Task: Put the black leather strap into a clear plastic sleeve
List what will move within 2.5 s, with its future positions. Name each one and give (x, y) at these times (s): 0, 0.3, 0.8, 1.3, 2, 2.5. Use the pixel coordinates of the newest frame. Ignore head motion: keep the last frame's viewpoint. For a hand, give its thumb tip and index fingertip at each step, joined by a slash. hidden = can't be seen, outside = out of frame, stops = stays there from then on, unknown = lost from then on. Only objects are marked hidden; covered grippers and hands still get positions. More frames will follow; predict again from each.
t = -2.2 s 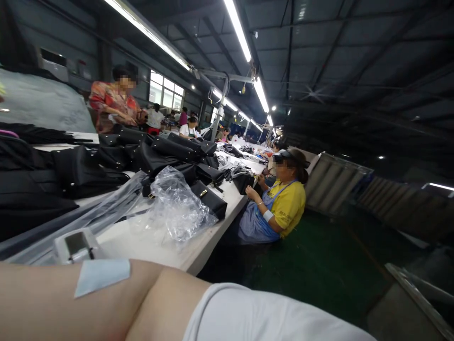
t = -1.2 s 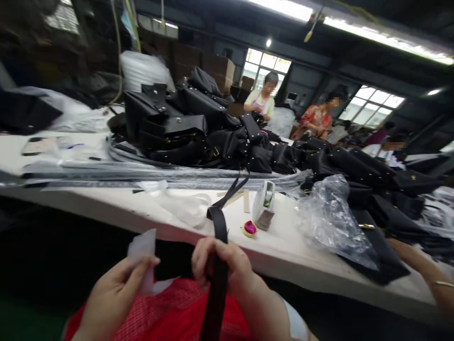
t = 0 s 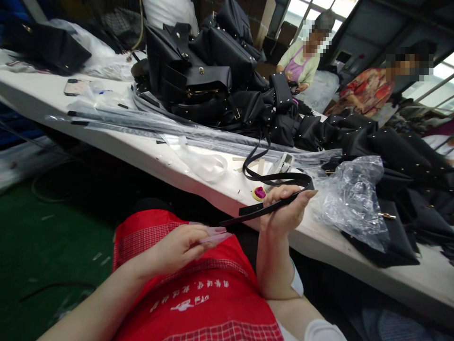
black leather strap: (304, 181) (298, 180) (288, 172) (233, 163) (258, 190) (257, 193)
long clear plastic sleeve: (213, 236) (213, 232) (215, 226) (209, 223) (200, 219) (201, 226)
left hand: (212, 244)/(223, 244) (213, 241)/(217, 248) (218, 234)/(223, 242) unknown
right hand: (317, 191)/(285, 198) (305, 190)/(275, 197) (284, 183)/(260, 193) (216, 182)/(207, 197) (315, 176)/(278, 186) (307, 177)/(272, 187)

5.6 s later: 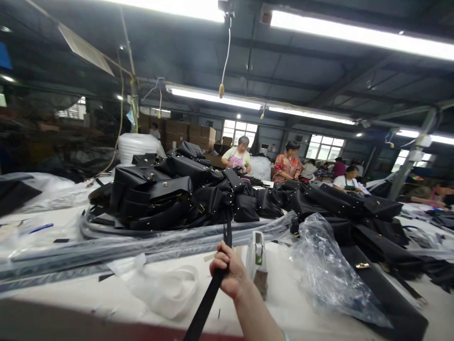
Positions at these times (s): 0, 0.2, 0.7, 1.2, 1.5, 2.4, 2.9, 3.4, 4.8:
black leather strap: (219, 275) (209, 291) (202, 321) (204, 327) (188, 319) (226, 269) (217, 263) (216, 277) (253, 304)
long clear plastic sleeve: hidden hidden hidden hidden outside (216, 310) (203, 324) (208, 311) (249, 315)
right hand: (220, 242)/(219, 250) (214, 254)/(206, 266) (216, 252)/(208, 264) (215, 248)/(213, 270) (186, 276)/(173, 301) (236, 177)/(231, 190) (229, 181)/(207, 199) (247, 149)/(237, 180) (265, 142)/(252, 161)

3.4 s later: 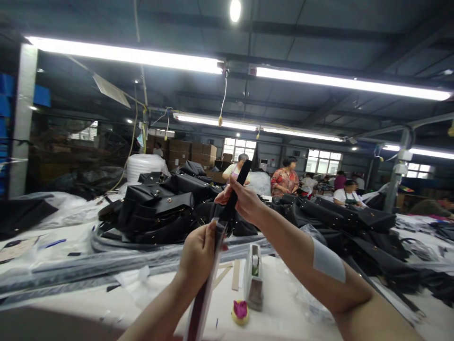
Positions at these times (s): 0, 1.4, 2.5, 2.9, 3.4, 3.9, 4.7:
black leather strap: (211, 260) (229, 276) (219, 259) (215, 253) (210, 259) (210, 267) (203, 275)
long clear plastic sleeve: (206, 284) (228, 286) (217, 269) (214, 265) (207, 269) (208, 277) (202, 280)
left hand: (219, 222)/(224, 242) (238, 238)/(247, 242) (224, 188)/(229, 204) (220, 189)/(227, 202) (217, 183)/(225, 197) (215, 194)/(222, 213) (206, 189)/(212, 208)
right hand: (233, 173)/(227, 194) (242, 169)/(238, 180) (236, 138)/(235, 153) (229, 137)/(228, 152) (217, 150)/(220, 162) (213, 158)/(213, 156) (216, 172)/(208, 181)

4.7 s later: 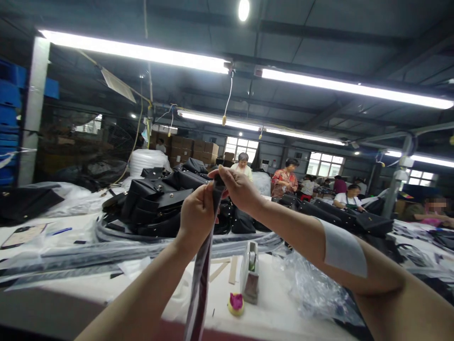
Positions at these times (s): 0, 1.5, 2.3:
black leather strap: (203, 265) (189, 229) (177, 243)
long clear plastic sleeve: (202, 270) (189, 229) (177, 243)
left hand: (210, 185)/(214, 202) (118, 220)/(124, 212) (169, 278)/(165, 270)
right hand: (220, 169)/(212, 178) (262, 201)/(262, 206) (231, 312)/(233, 295)

